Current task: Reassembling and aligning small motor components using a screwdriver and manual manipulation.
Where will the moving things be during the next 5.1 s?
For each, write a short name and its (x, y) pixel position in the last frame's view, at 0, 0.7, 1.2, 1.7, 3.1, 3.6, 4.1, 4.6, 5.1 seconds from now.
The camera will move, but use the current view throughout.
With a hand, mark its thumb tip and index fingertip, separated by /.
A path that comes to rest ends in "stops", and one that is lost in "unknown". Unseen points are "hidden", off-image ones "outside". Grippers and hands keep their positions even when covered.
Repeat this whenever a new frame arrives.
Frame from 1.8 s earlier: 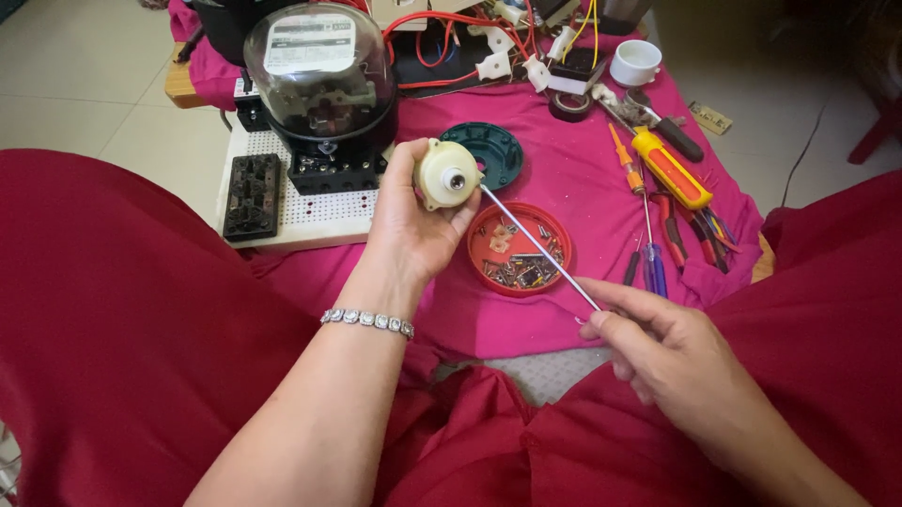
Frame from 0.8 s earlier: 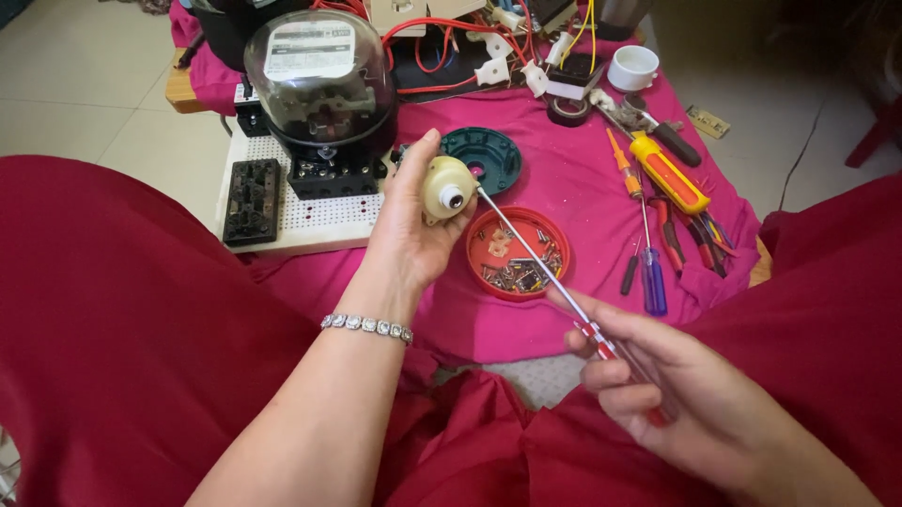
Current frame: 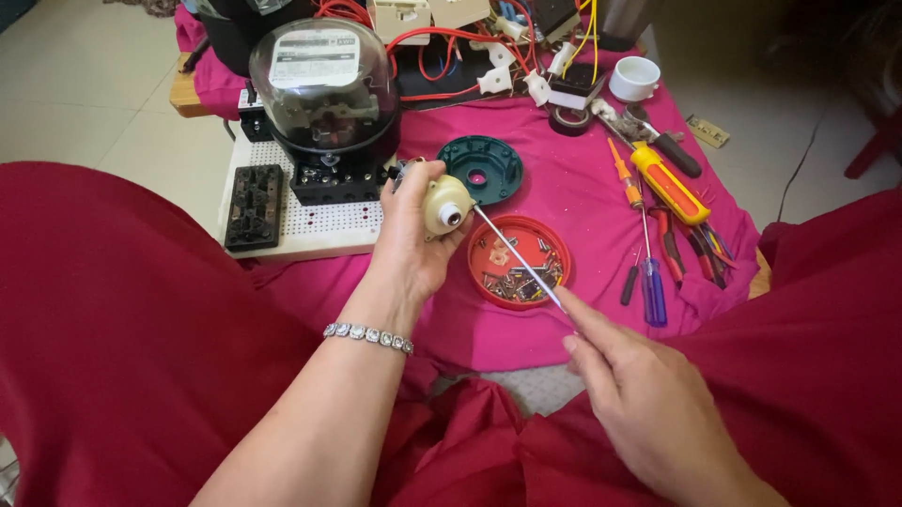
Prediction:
left hand: (433, 168)/(411, 168) (429, 166)/(415, 169) (429, 171)/(410, 174) (433, 171)/(397, 180) (431, 173)/(392, 185) (425, 168)/(405, 176) (426, 168)/(410, 173) (442, 173)/(403, 176) (449, 173)/(403, 180)
right hand: (575, 352)/(564, 295) (583, 349)/(565, 287) (577, 350)/(560, 294) (576, 337)/(553, 312) (571, 339)/(568, 299) (577, 340)/(566, 303) (584, 328)/(570, 309) (582, 319)/(550, 340) (558, 326)/(550, 340)

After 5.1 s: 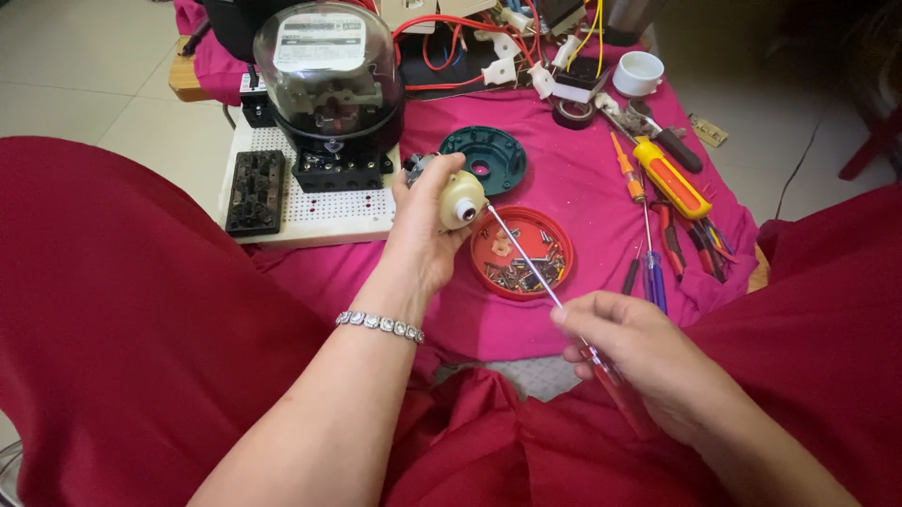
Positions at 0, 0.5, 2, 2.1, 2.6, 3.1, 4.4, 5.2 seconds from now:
red-handled long screwdriver: (561, 308) (561, 309) (519, 232) (517, 233) (529, 225) (540, 216) (515, 214) (514, 215)
round cream plastic gear cap: (461, 201) (462, 204) (462, 207) (462, 208) (460, 206) (452, 204) (486, 192) (485, 192)
left hand: (455, 162)/(407, 169) (454, 163)/(409, 169) (468, 159)/(401, 167) (468, 158)/(399, 168) (465, 157)/(401, 164) (450, 156)/(395, 172) (463, 162)/(400, 152) (458, 160)/(396, 150)
right hand: (562, 317)/(554, 331) (564, 302)/(539, 319) (479, 208)/(487, 220) (484, 204)/(486, 218) (488, 219)/(498, 223) (520, 235)/(517, 233) (466, 197)/(475, 188) (471, 204)/(474, 190)

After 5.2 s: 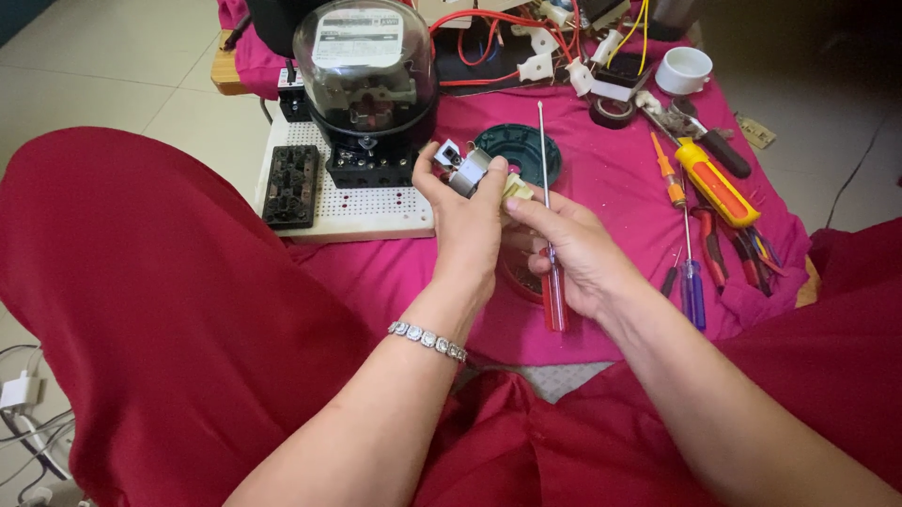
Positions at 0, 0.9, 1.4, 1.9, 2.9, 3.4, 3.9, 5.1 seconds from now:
red-handled long screwdriver: (547, 215) (578, 216) (616, 202) (620, 209) (620, 211) (672, 201) (665, 206) (619, 287)
small motor with cream mounting plate: (472, 172) (466, 176) (477, 191) (483, 173) (465, 182) (480, 171) (484, 170) (481, 189)
round cream plastic gear cap: (517, 190) (537, 190) (579, 178) (583, 184) (583, 188) (621, 200) (616, 208) (619, 208)
left hand: (491, 157)/(428, 145) (453, 127)/(435, 156) (447, 136)/(473, 167) (462, 124)/(480, 146) (443, 152)/(457, 166) (448, 120)/(474, 154) (457, 118)/(484, 159) (472, 151)/(489, 170)
right hand: (504, 202)/(505, 188) (566, 185)/(548, 177) (592, 178)/(588, 161) (595, 184)/(590, 175) (591, 188)/(590, 175) (639, 195)/(647, 185) (627, 212)/(638, 199) (624, 322)/(601, 292)

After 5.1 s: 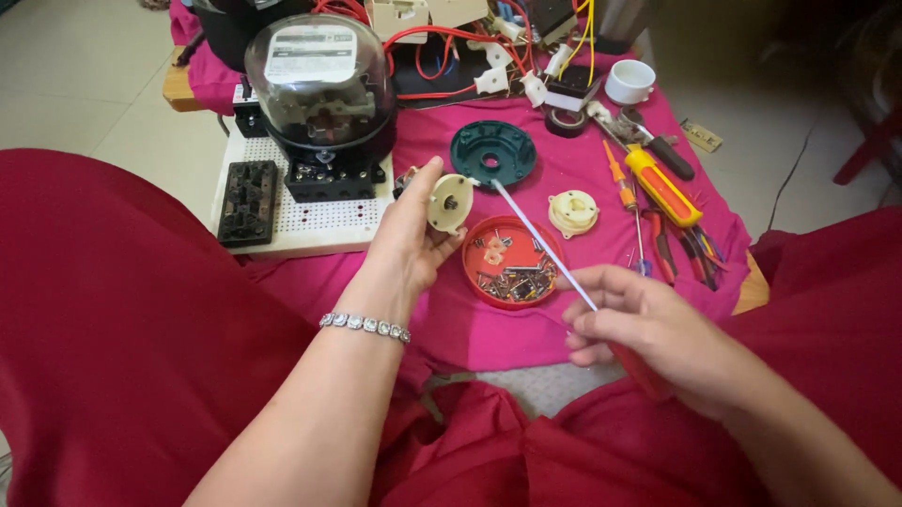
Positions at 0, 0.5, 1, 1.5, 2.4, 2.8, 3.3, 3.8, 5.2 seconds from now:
red-handled long screwdriver: (578, 289) (572, 285) (569, 285) (575, 301) (571, 297) (568, 301) (564, 301) (563, 310) (554, 296)
left hand: (431, 162)/(450, 180) (443, 173)/(418, 181) (446, 176)/(424, 179) (456, 181)/(437, 173) (457, 184)/(421, 179) (463, 183)/(423, 179) (465, 183)/(423, 177) (474, 187)/(429, 179) (477, 191)/(417, 180)
right hand: (583, 322)/(561, 294) (582, 297)/(561, 265) (579, 298)/(556, 268) (579, 293)/(541, 276) (584, 306)/(563, 291) (574, 294)/(550, 317) (570, 296)/(554, 312) (556, 296)/(548, 308) (543, 286)/(540, 286)

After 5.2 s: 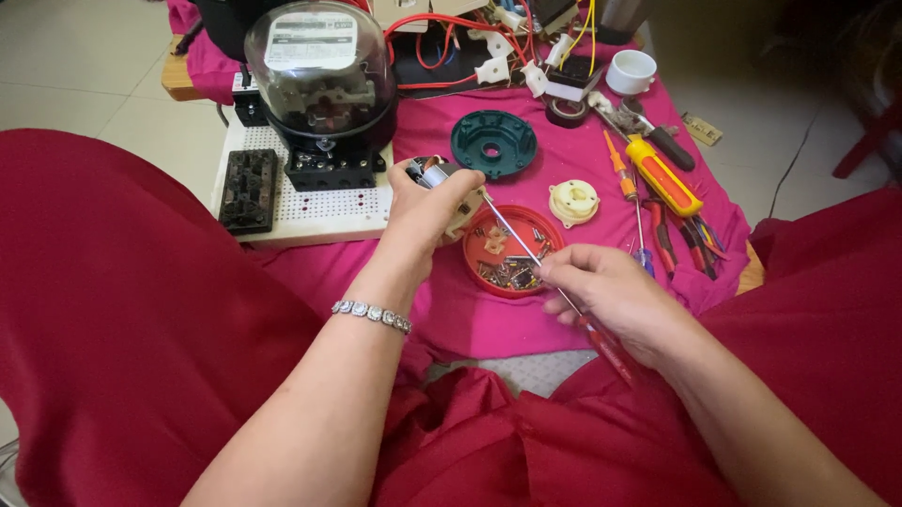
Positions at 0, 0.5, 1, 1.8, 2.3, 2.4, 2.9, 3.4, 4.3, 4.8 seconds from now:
red-handled long screwdriver: (554, 283) (556, 282) (554, 283) (563, 279) (563, 276) (565, 279) (569, 280) stops
small motor with cream mounting plate: (445, 193) (443, 191) (442, 191) (441, 188) (461, 189) (463, 188) (463, 189) (463, 187) stops
left hand: (477, 177)/(417, 167) (476, 178)/(415, 169) (476, 178)/(413, 166) (471, 173)/(411, 166) (477, 151)/(431, 171) (479, 155)/(431, 172) (486, 162)/(431, 169) (494, 163)/(432, 166) stops
right hand: (543, 272)/(540, 273) (536, 264)/(537, 256) (535, 262)/(534, 266) (551, 275)/(546, 263) (550, 269)/(549, 260) (550, 272)/(549, 261) (554, 274)/(556, 264) stops

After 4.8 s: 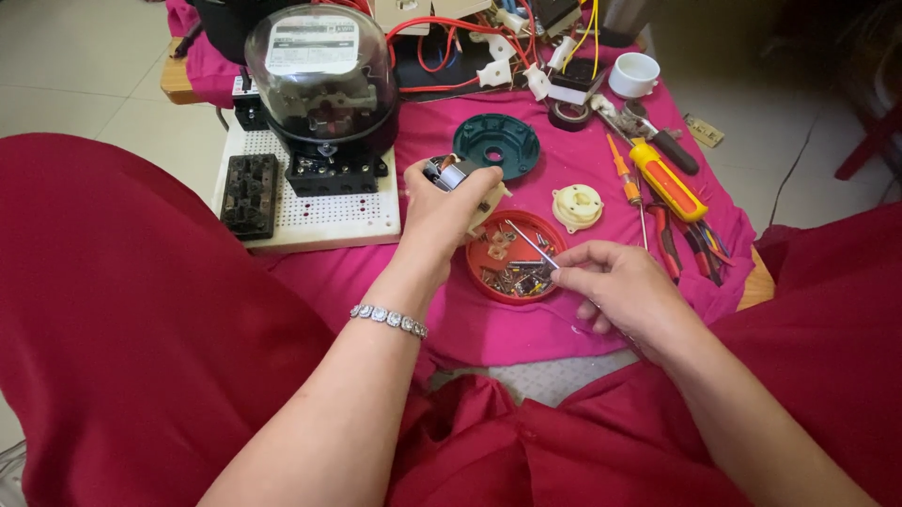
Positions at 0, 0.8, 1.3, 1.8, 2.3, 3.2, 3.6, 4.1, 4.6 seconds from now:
red-handled long screwdriver: (575, 284) (580, 279) (581, 248) (558, 211) (496, 191) (558, 202) (583, 238) (549, 309) (543, 315)
small motor with cream mounting plate: (464, 186) (445, 182) (438, 186) (406, 175) (411, 175) (440, 184) (450, 172) (441, 188) (440, 188)
left hand: (502, 173)/(439, 166) (464, 149)/(414, 163) (448, 142)/(419, 166) (413, 138)/(369, 161) (425, 139)/(381, 161) (416, 141)/(416, 172) (428, 134)/(438, 163) (411, 133)/(435, 162) (395, 132)/(438, 160)
right hand: (558, 278)/(560, 269) (564, 273)/(566, 265) (560, 256)/(563, 252) (540, 217)/(534, 213) (485, 192)/(476, 192) (533, 216)/(529, 216) (567, 216)/(559, 192) (523, 294)/(513, 257) (522, 287)/(510, 264)

